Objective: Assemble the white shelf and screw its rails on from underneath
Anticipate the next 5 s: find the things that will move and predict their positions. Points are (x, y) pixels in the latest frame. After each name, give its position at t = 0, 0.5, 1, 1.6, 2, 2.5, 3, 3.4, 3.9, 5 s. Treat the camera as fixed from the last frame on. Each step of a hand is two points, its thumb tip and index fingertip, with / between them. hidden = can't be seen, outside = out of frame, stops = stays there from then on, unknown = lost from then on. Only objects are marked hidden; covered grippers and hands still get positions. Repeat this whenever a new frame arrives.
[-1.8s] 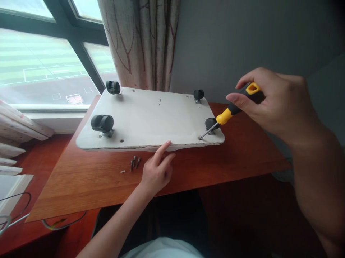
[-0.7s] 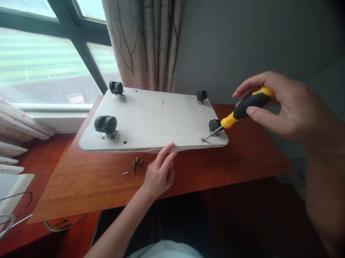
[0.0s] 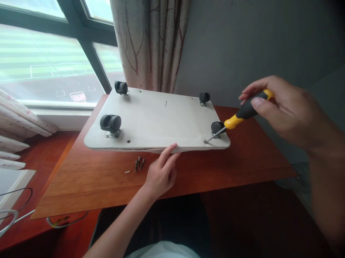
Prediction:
left hand: (172, 165)/(180, 155) (172, 166)/(180, 155) (171, 166)/(180, 156) (172, 167)/(181, 158) (170, 167)/(180, 160) (170, 167)/(180, 160) (170, 168)/(180, 161) (170, 168)/(180, 161) (170, 168)/(180, 161) (143, 163)/(141, 164)
right hand: (249, 104)/(243, 94) (247, 110)/(242, 95) (240, 109)/(245, 97) (248, 111)/(241, 102) (245, 115)/(241, 103) (239, 110)/(241, 101) (241, 110)/(241, 96) (241, 112)/(237, 100) (234, 115)/(234, 101) (241, 124)/(232, 105)

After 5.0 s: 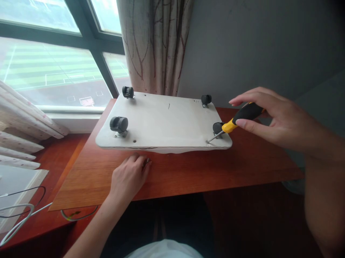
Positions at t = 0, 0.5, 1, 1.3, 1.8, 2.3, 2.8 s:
yellow and black screwdriver: (236, 121) (238, 122) (250, 117) (232, 131) (232, 132) (236, 134) (230, 133)
metal screw: hidden hidden (170, 162) (176, 162) (180, 164) (183, 163) (185, 163)
left hand: (148, 161)/(146, 162) (152, 163)/(151, 165) (168, 163)/(168, 163) (174, 165)/(174, 164) (177, 166)/(179, 165) (180, 167)/(181, 166) (183, 168)/(186, 165)
right hand: (239, 123)/(230, 106) (243, 121)/(238, 90) (255, 117)/(259, 83) (245, 124)/(242, 101) (246, 126)/(242, 104) (245, 135)/(246, 102) (240, 133)/(236, 102)

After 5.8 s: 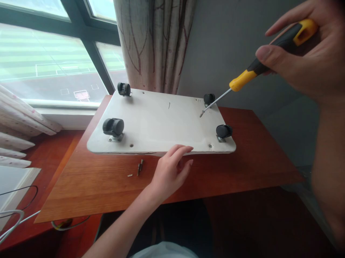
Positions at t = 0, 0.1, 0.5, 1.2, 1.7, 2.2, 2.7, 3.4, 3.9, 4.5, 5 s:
yellow and black screwdriver: hidden (248, 69) (237, 69) (239, 69) (226, 68) (223, 70) (220, 73) (223, 70) (221, 71) (212, 69) (213, 70)
metal screw: hidden (200, 110) (201, 105) (204, 102) (200, 95) (202, 96) (199, 98) stops
left hand: (189, 161)/(194, 152) (189, 162)/(194, 153) (189, 159)/(195, 152) (203, 108)/(202, 104) (198, 97)/(198, 95) unknown

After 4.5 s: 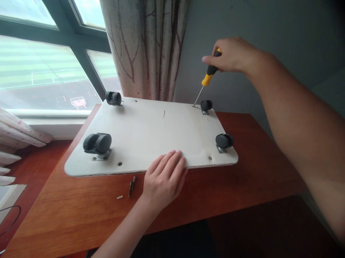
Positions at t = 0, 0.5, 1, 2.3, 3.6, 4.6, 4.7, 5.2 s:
right hand: (204, 62)/(211, 61) (206, 62)/(211, 61) (209, 67)/(210, 64) (210, 66)/(215, 64) (206, 67)/(212, 62) (206, 66)/(212, 59) (210, 66)/(213, 59) (206, 65)/(211, 61)

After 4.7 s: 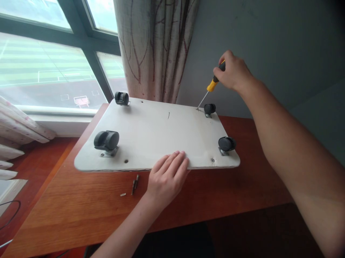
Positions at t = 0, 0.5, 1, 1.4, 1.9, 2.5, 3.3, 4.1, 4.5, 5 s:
right hand: (215, 72)/(218, 65) (211, 71)/(215, 67) (216, 70)/(218, 65) (208, 68)/(213, 64) (209, 73)/(213, 65) (216, 75)/(216, 66) (213, 72)/(219, 69) (214, 74)/(220, 71) (216, 73)/(217, 69) (213, 74)/(214, 67)

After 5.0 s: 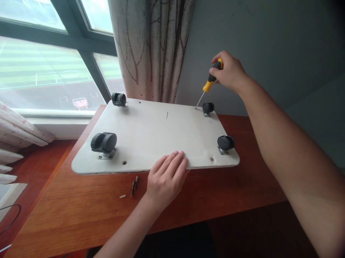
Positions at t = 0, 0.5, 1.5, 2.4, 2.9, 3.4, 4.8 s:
yellow and black screwdriver: (210, 82) (210, 81) (208, 81) (228, 123) (243, 139) (243, 150) (189, 154)
metal screw: (136, 181) (136, 181) (136, 181) (136, 181) (136, 181) (145, 180) (121, 166)
left hand: (187, 168)/(189, 161) (188, 168)/(189, 161) (187, 168)/(188, 161) (185, 179)/(189, 169) (136, 184)/(134, 180) (144, 181)/(144, 180) (119, 166)/(120, 161)
right hand: (210, 72)/(212, 66) (211, 72)/(211, 65) (205, 73)/(214, 67) (251, 111)/(243, 112) (270, 133)/(258, 130) (269, 140)/(257, 137) (211, 134)/(203, 131)

